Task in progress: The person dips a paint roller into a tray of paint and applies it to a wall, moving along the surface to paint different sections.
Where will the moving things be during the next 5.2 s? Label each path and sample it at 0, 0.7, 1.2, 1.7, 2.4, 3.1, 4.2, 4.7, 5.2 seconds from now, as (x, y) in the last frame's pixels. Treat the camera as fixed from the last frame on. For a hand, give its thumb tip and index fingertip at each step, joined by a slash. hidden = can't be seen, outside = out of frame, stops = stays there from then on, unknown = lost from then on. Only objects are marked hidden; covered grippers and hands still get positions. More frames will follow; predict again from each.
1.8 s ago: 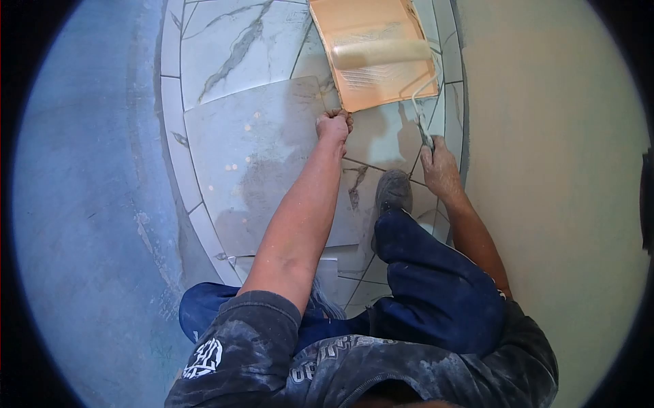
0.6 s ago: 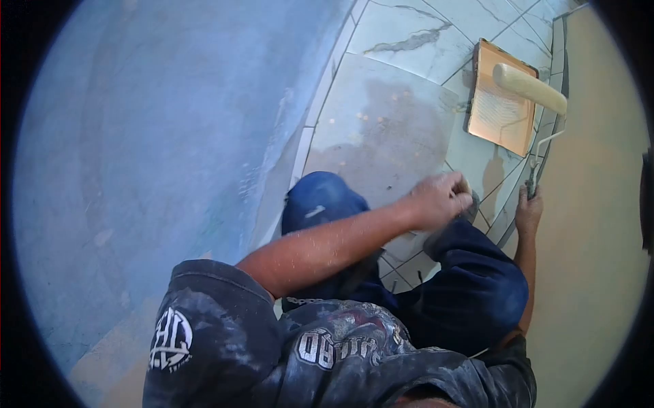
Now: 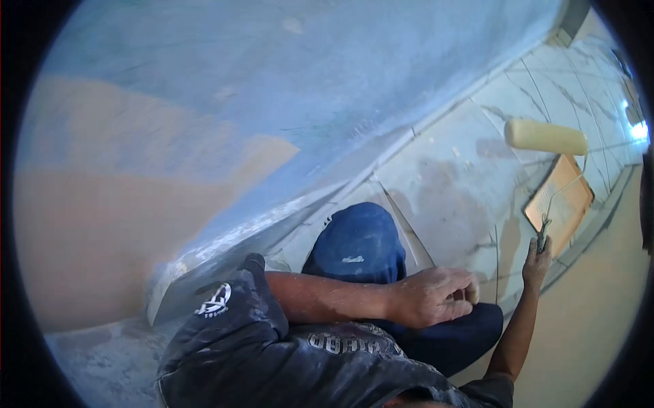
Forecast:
paint roller: (547, 138) (507, 85) (482, 70) (396, 124) (390, 137) (382, 131) (359, 98) (307, 48) hidden
left hand: (468, 311)/(468, 300) (304, 293)/(299, 285) (286, 295)/(282, 288) (259, 267)/(253, 251) (264, 271)/(271, 254) (246, 269)/(256, 255) (242, 268)/(252, 252) (232, 276)/(237, 254) (241, 293)/(243, 271)
right hand: (536, 239)/(541, 236) (513, 204)/(522, 194) (501, 204)/(509, 192) (448, 214)/(456, 206) (431, 202)/(439, 200) (423, 193)/(430, 189) (415, 187)/(424, 185) (419, 191)/(430, 182) (372, 223)/(418, 196)

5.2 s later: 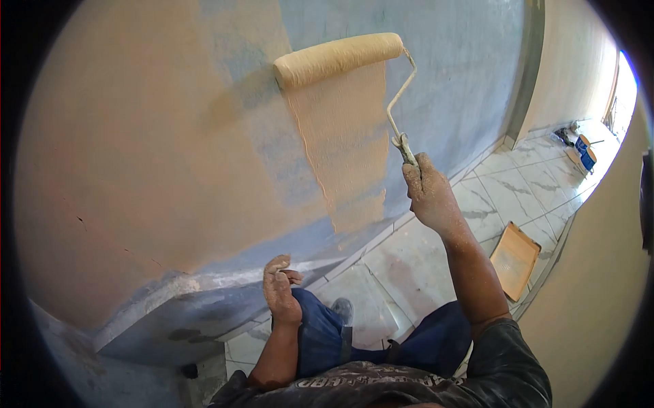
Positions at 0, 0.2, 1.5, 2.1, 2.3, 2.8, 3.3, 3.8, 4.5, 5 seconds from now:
paint roller: (338, 59) (330, 0) outside (344, 107) (348, 148) (358, 213) (362, 235) (364, 239) (365, 250) (348, 249)
left hand: (280, 275)/(283, 263) (294, 272)/(302, 261) (313, 273)/(325, 270) (313, 279)/(325, 275) (319, 282)/(329, 277) (322, 284)/(337, 283) (319, 286)/(334, 284) (318, 288)/(334, 287) (324, 297)/(346, 296) (321, 302)/(341, 301)
right hand: (408, 167)/(415, 176) (410, 115)/(417, 128) (391, 49)/(397, 63) (390, 199)/(398, 198) (389, 223)/(397, 220) (390, 267)/(396, 266) (393, 281)/(400, 283) (394, 284)/(400, 284) (396, 296)/(402, 297) (379, 296)/(386, 297)

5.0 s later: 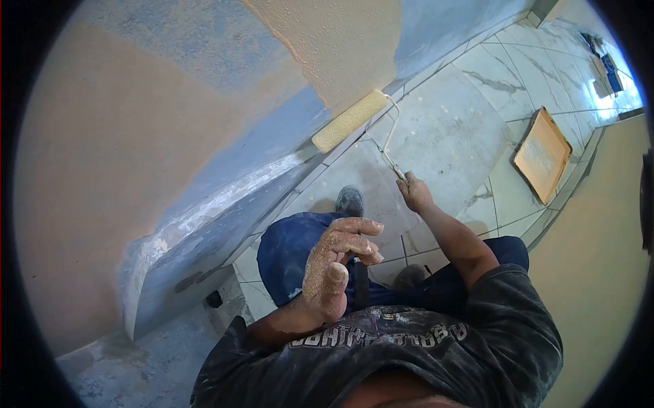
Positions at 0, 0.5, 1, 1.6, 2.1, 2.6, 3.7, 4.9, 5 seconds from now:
paint roller: (349, 120) (345, 103) (363, 98) (376, 127) (371, 119) (370, 106) outside hidden hidden
left hand: (333, 269)/(369, 248) (334, 267)/(373, 245) (341, 263)/(375, 239) (339, 264)/(380, 246) (324, 265)/(370, 246) (329, 265)/(375, 248) (341, 249)/(372, 225) unknown
right hand: (398, 182)/(407, 181) (394, 176)/(404, 175) (419, 172)/(427, 173) (424, 180)/(431, 180) (417, 170)/(424, 170) (412, 166)/(421, 167) (421, 95)/(430, 92) unknown

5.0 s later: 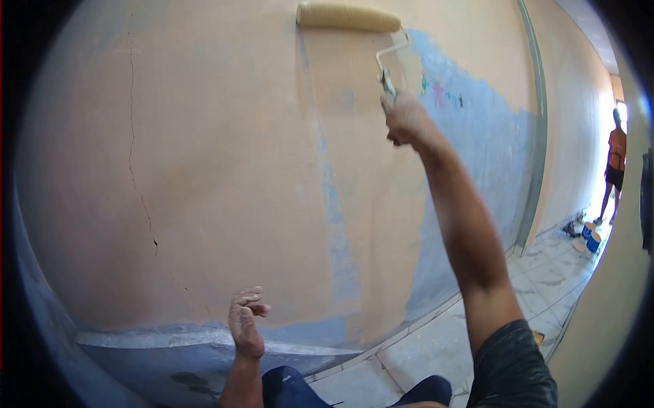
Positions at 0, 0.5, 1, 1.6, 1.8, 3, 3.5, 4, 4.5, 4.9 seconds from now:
paint roller: (348, 17) (341, 87) (349, 206) (360, 114) (361, 120) (347, 309) (346, 338) (347, 327) (345, 278) (340, 205)
left hand: (244, 310)/(258, 300) (321, 339)/(333, 340) (335, 362)/(344, 368) (329, 366)/(337, 373) (328, 366)/(336, 373) (336, 372)/(343, 380) (340, 376)/(346, 383) (340, 378)/(345, 384) (341, 377)/(342, 382) (342, 372)/(341, 373)
right hand: (384, 100)/(389, 107) (378, 189)/(386, 195) (373, 293)/(380, 290) (358, 142)/(367, 152) (357, 140)/(368, 150) (364, 363)/(371, 362) (363, 383)/(371, 384) (360, 376)/(368, 376) (359, 343)/(367, 341) (361, 295)/(370, 296)

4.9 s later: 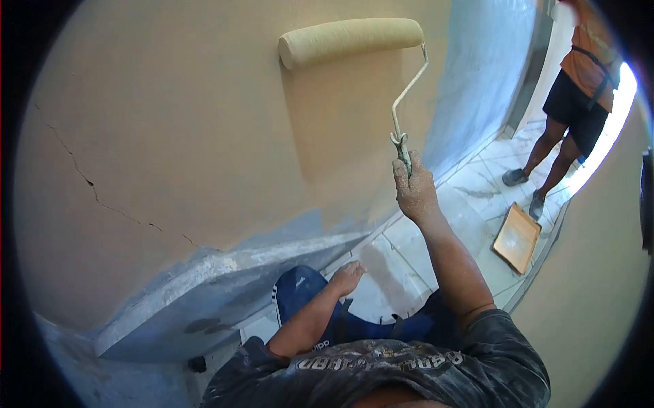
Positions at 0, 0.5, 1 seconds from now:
paint roller: (350, 42) outside hidden
right hand: (395, 164)/(402, 164) (411, 16)/(413, 35) unknown

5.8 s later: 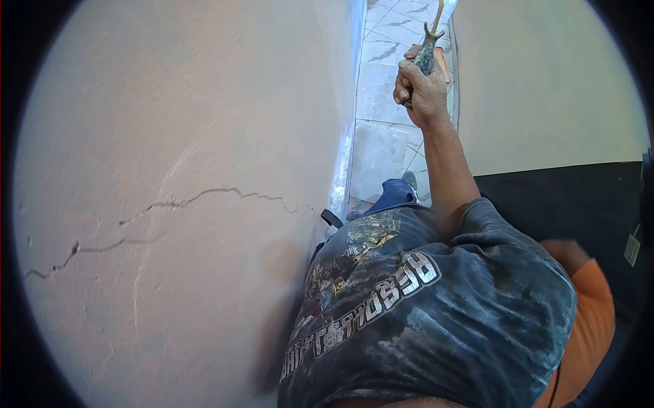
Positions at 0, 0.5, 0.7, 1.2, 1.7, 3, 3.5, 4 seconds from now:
paint roller: (430, 41) (439, 59) (444, 64) (405, 27) (385, 67) (353, 90) (347, 82) (349, 86)
right hand: (402, 64)/(408, 57) (421, 79)/(425, 73) (426, 80)/(429, 77) (425, 94)/(427, 92) (427, 105)/(428, 100) (386, 95)/(387, 93) (381, 90)/(383, 89) (380, 93)/(382, 92)

